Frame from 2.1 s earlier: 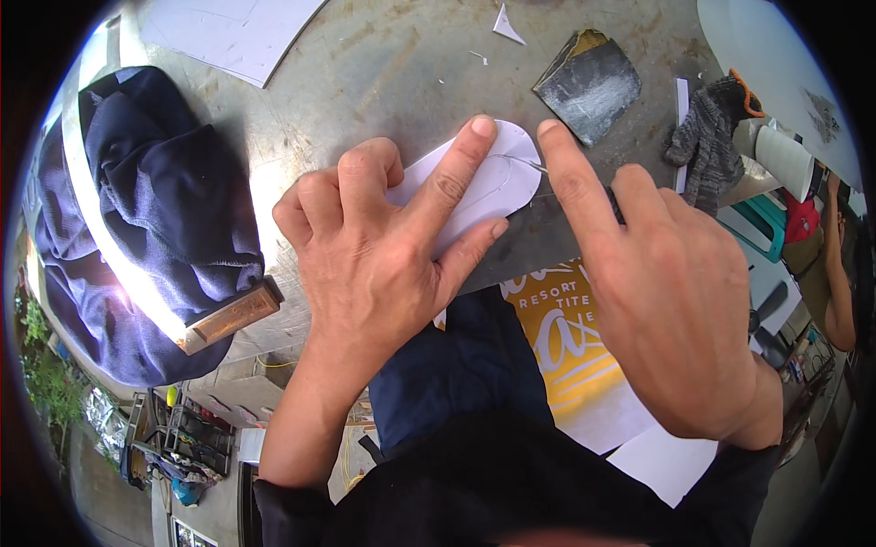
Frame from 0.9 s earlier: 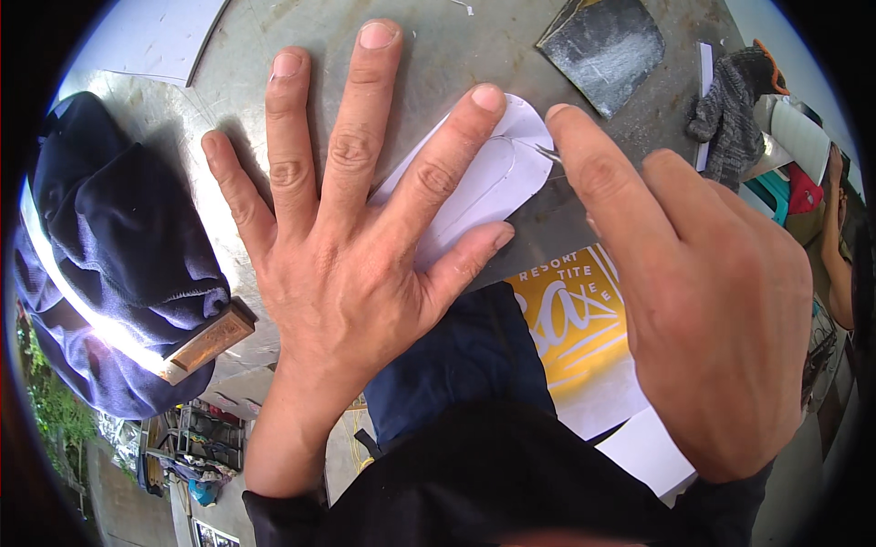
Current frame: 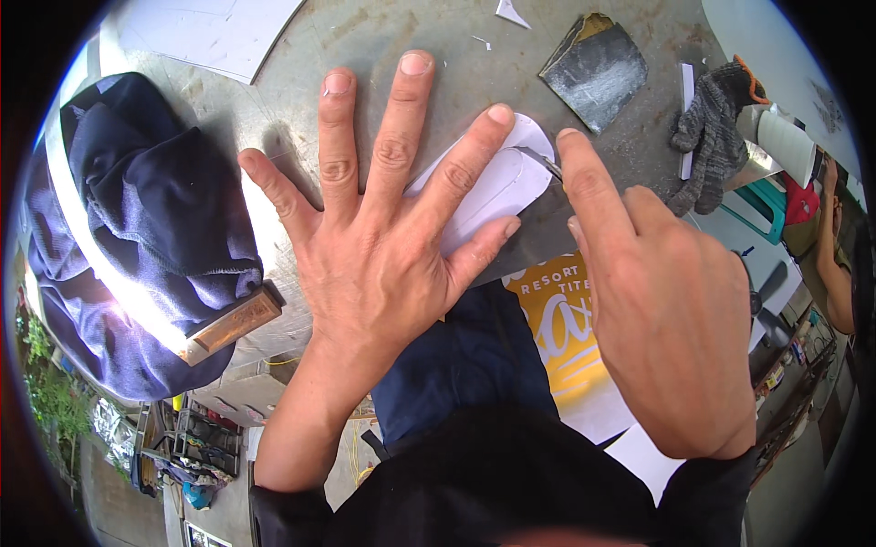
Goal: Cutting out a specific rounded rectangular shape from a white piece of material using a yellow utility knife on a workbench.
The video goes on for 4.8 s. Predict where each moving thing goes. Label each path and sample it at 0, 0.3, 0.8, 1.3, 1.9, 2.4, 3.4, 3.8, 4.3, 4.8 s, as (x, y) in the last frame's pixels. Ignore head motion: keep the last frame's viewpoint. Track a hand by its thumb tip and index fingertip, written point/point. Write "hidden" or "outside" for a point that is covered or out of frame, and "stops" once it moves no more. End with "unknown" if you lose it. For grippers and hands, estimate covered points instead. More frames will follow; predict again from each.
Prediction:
white rounded rectangular piece: (486, 186) (490, 183) (494, 199) (491, 193) (487, 184) (490, 188) (496, 195) (494, 190) (499, 192) (505, 190)
yellow and black utility knife: (554, 171) (552, 158) (619, 165) (653, 161) (615, 200) (606, 169) (647, 207) (631, 207) (613, 195) (618, 176)
left hand: (512, 215)/(485, 117) (511, 230)/(486, 126) (517, 247)/(485, 129) unknown
right hand: (593, 234)/(576, 149) (622, 221)/(583, 145) (635, 211)/(577, 137) (660, 214)/(612, 124) (617, 248)/(577, 176) (613, 220)/(569, 155) (641, 233)/(601, 160) (623, 232)/(580, 157) (610, 237)/(568, 157) (621, 224)/(578, 150)

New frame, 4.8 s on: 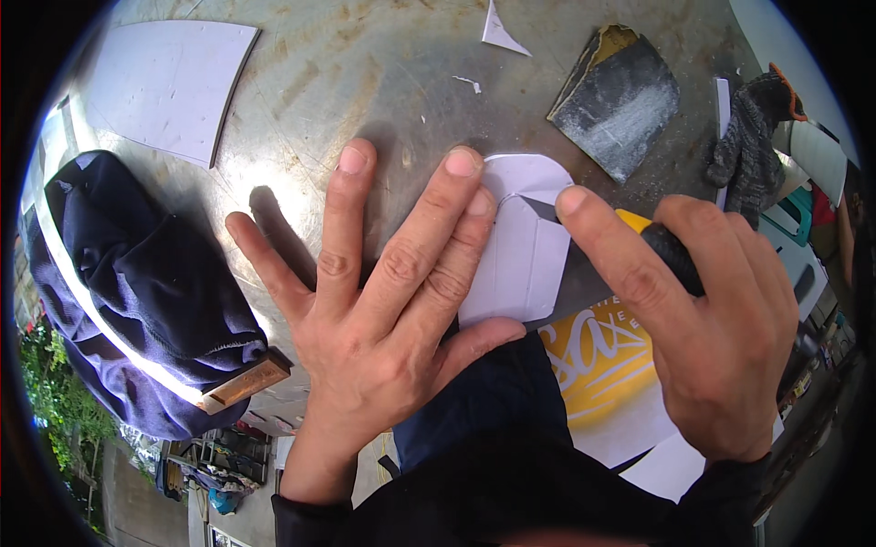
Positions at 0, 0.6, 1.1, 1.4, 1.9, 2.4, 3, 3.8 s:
yellow and black utility knife: (643, 232) (644, 227) (642, 225) (644, 220) (648, 214) (653, 200) (650, 201) (634, 235)
right hand: (644, 286)/(597, 204) (645, 282)/(584, 199) (636, 281)/(576, 195) (638, 282)/(576, 195) (638, 286)/(582, 191) (633, 302)/(587, 196) (627, 301)/(582, 188) (654, 296)/(572, 201)

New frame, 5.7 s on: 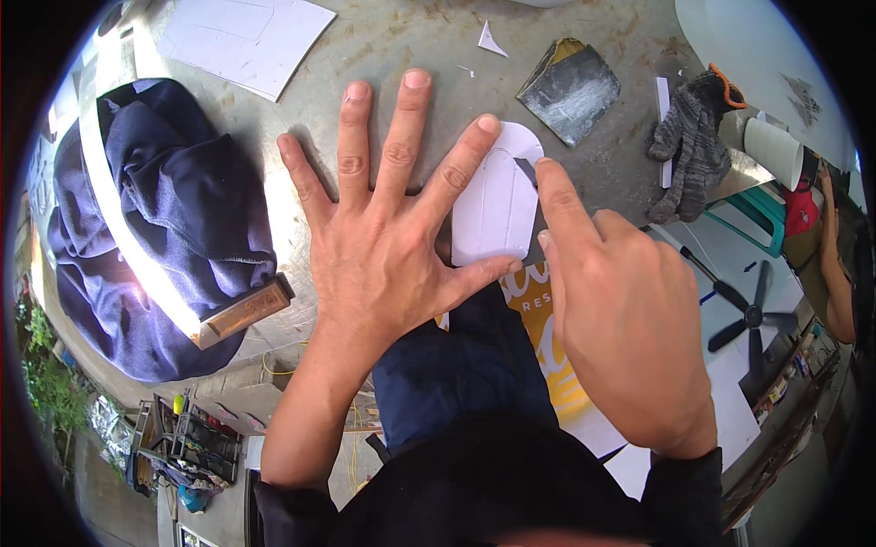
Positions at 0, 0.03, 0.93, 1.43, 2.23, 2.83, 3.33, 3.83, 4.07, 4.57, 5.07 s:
white rounded rectangular piece: (495, 196) (497, 195) (476, 200) (475, 202) (488, 171) (499, 204) (484, 184) (486, 185) (487, 186) stops
yellow and black utility knife: (530, 172) (531, 173) (513, 199) (500, 190) (559, 263) (531, 298) (523, 285) (511, 291) (509, 288) (514, 285) (502, 263)
left hand: (518, 261)/(485, 131) (518, 261)/(484, 130) (485, 275)/(459, 182) (483, 281)/(481, 218) (459, 282)/(468, 216) (473, 276)/(455, 179) (473, 267)/(463, 175) (464, 267)/(463, 177) unknown
right hand: (565, 245)/(556, 173) (568, 247)/(559, 175) (554, 273)/(535, 190) (553, 263)/(523, 187) (558, 289)/(562, 212) (545, 328)/(539, 255) (541, 319)/(534, 245) (533, 325)/(526, 253) (531, 329)/(523, 258) (532, 321)/(530, 249) (526, 323)/(519, 251)

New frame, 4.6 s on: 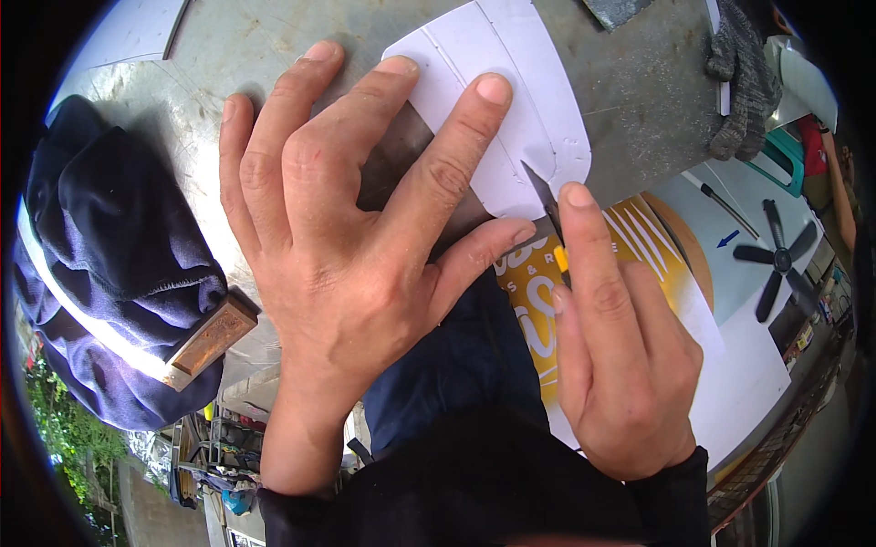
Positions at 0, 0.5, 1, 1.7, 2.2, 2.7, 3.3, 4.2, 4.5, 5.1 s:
yellow and black utility knife: (560, 252) (539, 221) (529, 192) (553, 207) (553, 221) (572, 244) (576, 233) (567, 195) (558, 184) (559, 180)
right hand: (586, 297)/(580, 199) (578, 299)/(565, 203) (577, 301)/(555, 202) (579, 273)/(543, 149) (595, 276)/(558, 169) (610, 281)/(570, 179) (621, 274)/(566, 177) (632, 271)/(574, 179) (638, 269)/(574, 185) (662, 269)/(589, 188)

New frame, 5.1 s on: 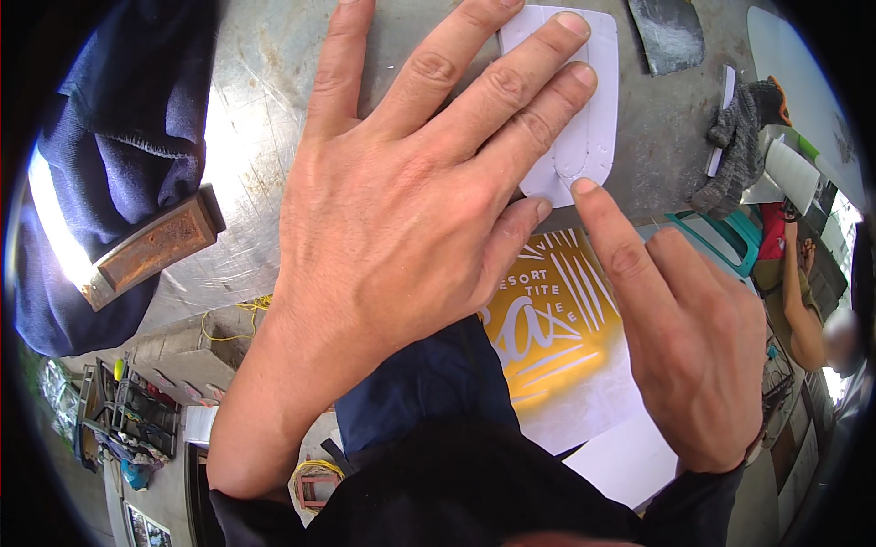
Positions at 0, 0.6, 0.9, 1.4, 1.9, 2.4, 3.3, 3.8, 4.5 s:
white rounded rectangular piece: hidden (585, 115) (560, 104) (559, 105) (558, 106) (557, 107) (564, 114) hidden hidden
yellow and black utility knife: (567, 185) (637, 260) (576, 237) (568, 233) (554, 206) (548, 189) (553, 178) (560, 161) (562, 163)
right hand: (640, 285)/(596, 195) (651, 303)/(660, 203) (592, 289)/(606, 191) (576, 284)/(591, 189) (565, 287)/(581, 189) (562, 277)/(580, 183) (572, 280)/(581, 181) (587, 275)/(582, 167) (601, 268)/(588, 164)

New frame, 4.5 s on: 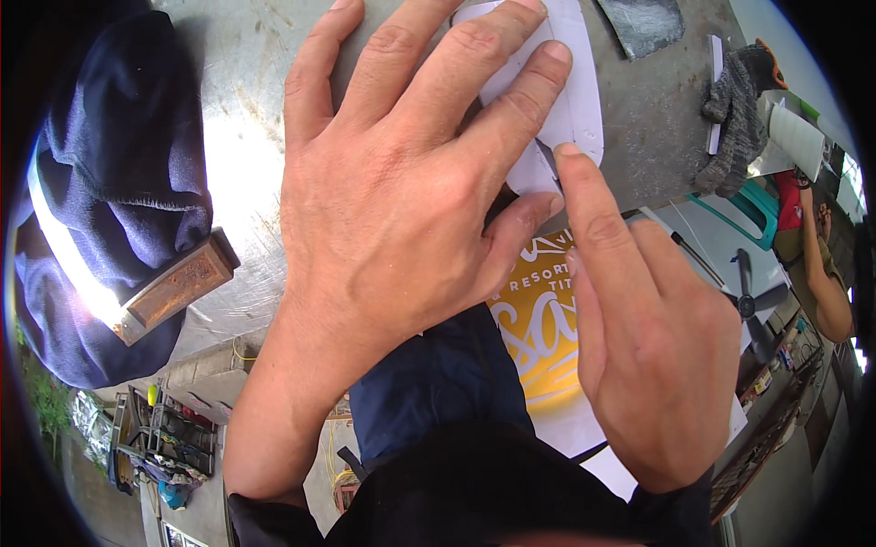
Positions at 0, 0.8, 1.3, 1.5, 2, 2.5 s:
yellow and black utility knife: (552, 164) (581, 221) (556, 170) (557, 179) (596, 233) (564, 210)
right hand: (604, 266)/(577, 162) (612, 266)/(589, 160) (601, 274)/(573, 168) (599, 272)/(568, 166) (622, 273)/(591, 163) (591, 275)/(586, 167)

